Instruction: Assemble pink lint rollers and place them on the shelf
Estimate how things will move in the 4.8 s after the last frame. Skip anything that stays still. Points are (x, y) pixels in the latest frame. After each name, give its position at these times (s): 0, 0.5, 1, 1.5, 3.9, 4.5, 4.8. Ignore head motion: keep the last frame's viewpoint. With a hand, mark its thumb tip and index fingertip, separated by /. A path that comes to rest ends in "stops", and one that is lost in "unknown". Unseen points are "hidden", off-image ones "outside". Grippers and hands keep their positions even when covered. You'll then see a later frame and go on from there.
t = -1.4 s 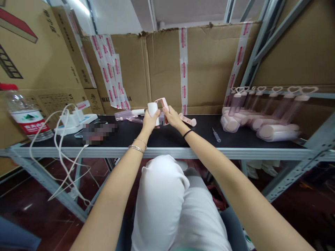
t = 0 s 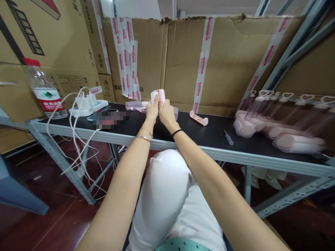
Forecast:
white lint roll: (154, 98) (160, 100) (159, 106) (155, 105) (159, 107) stops
pink roller bracket: (162, 98) (168, 100) (165, 105) (161, 109) (155, 109) stops
translucent purple roller cover: (175, 113) (175, 113) (175, 113) (174, 114) (162, 104) stops
left hand: (157, 94)/(159, 102) (163, 95)/(165, 101) (160, 96)/(161, 102) (154, 95)/(159, 101) (150, 98)/(158, 103) stops
right hand: (159, 100)/(161, 104) (168, 103)/(165, 106) (177, 102)/(177, 102) (176, 115)/(173, 109) (167, 103)/(167, 97) stops

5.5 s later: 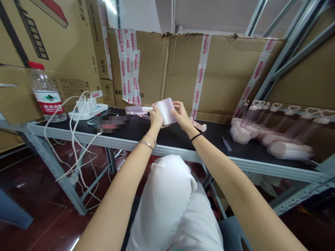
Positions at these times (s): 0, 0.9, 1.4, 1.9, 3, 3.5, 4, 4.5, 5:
white lint roll: (161, 114) (165, 114) (166, 114) (167, 114) hidden hidden hidden (183, 129) (183, 129)
pink roller bracket: (158, 115) (159, 110) (160, 110) (162, 110) hidden hidden hidden (183, 124) (184, 123)
translucent purple roller cover: (168, 111) (170, 114) (170, 115) (170, 114) hidden hidden (190, 125) (184, 132) (184, 131)
pink handle with heart loop: (144, 117) (144, 117) (144, 117) (144, 117) (144, 117) (141, 120) (146, 100) (215, 107) (241, 139)
left hand: (152, 104)/(157, 108) (156, 104)/(162, 106) (158, 105)/(161, 106) (172, 109)/(165, 105) unknown
right hand: (170, 109)/(172, 104) (173, 116)/(174, 104) (171, 117)/(174, 104) (170, 116)/(173, 105) (164, 108)/(157, 105) (146, 126)/(146, 124) (155, 109)/(153, 110) (187, 107)/(186, 106) (230, 136)/(230, 129)

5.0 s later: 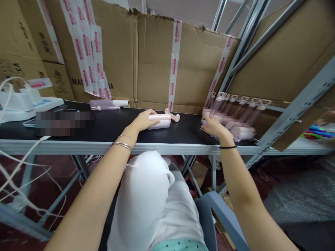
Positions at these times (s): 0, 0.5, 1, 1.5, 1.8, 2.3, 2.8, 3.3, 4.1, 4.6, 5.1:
white lint roll: (159, 123) (158, 122) (158, 123) (161, 124) (161, 124) (161, 124) (160, 124) (160, 124) (158, 122) (209, 125) (208, 126)
pink roller bracket: (159, 117) (158, 115) (158, 117) (160, 118) (160, 117) (161, 118) (160, 118) (160, 118) (158, 117) (210, 119) (209, 120)
translucent purple roller cover: (160, 125) (159, 124) (159, 125) (161, 125) (161, 125) (161, 125) (161, 125) (161, 125) (159, 124) (209, 127) (207, 128)
pink handle with heart loop: (209, 128) (216, 133) (208, 98) (166, 97) (164, 97) (162, 97) (161, 97) (163, 98) (165, 98) (217, 102) (216, 108)
left hand: (159, 122)/(156, 116) (159, 121)/(156, 116) (159, 122)/(156, 116) (160, 122)/(156, 115) (159, 122)/(156, 115) (159, 122)/(156, 115) (159, 122)/(156, 115) (159, 122)/(156, 115) (159, 120)/(151, 107) (157, 120)/(150, 109) (153, 123)/(152, 122)
right hand: (201, 126)/(200, 120) (222, 132)/(217, 131) (198, 98)/(203, 94) (157, 87)/(163, 94) (155, 88)/(161, 94) (154, 85)/(160, 89) (156, 89)/(160, 91) (156, 90)/(160, 93) (157, 103)/(161, 104) (209, 108)/(213, 109) (210, 112)/(221, 107)

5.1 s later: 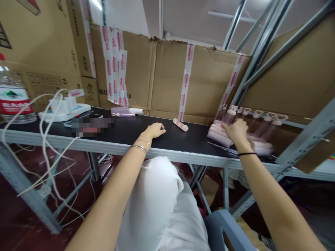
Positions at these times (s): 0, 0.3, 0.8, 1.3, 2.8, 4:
white lint roll: (136, 111) (136, 111) (136, 111) (130, 114) (166, 114) (158, 118)
left hand: (165, 131)/(164, 129) (162, 136)/(160, 133) (137, 135)/(139, 134) (135, 136)/(137, 136) (158, 139)/(155, 137) (151, 107)/(159, 112)
right hand: (222, 124)/(234, 119) (180, 111)/(182, 105) (138, 110)/(134, 106) (131, 119)/(133, 117) (165, 120)/(168, 113) (156, 125)/(158, 115)

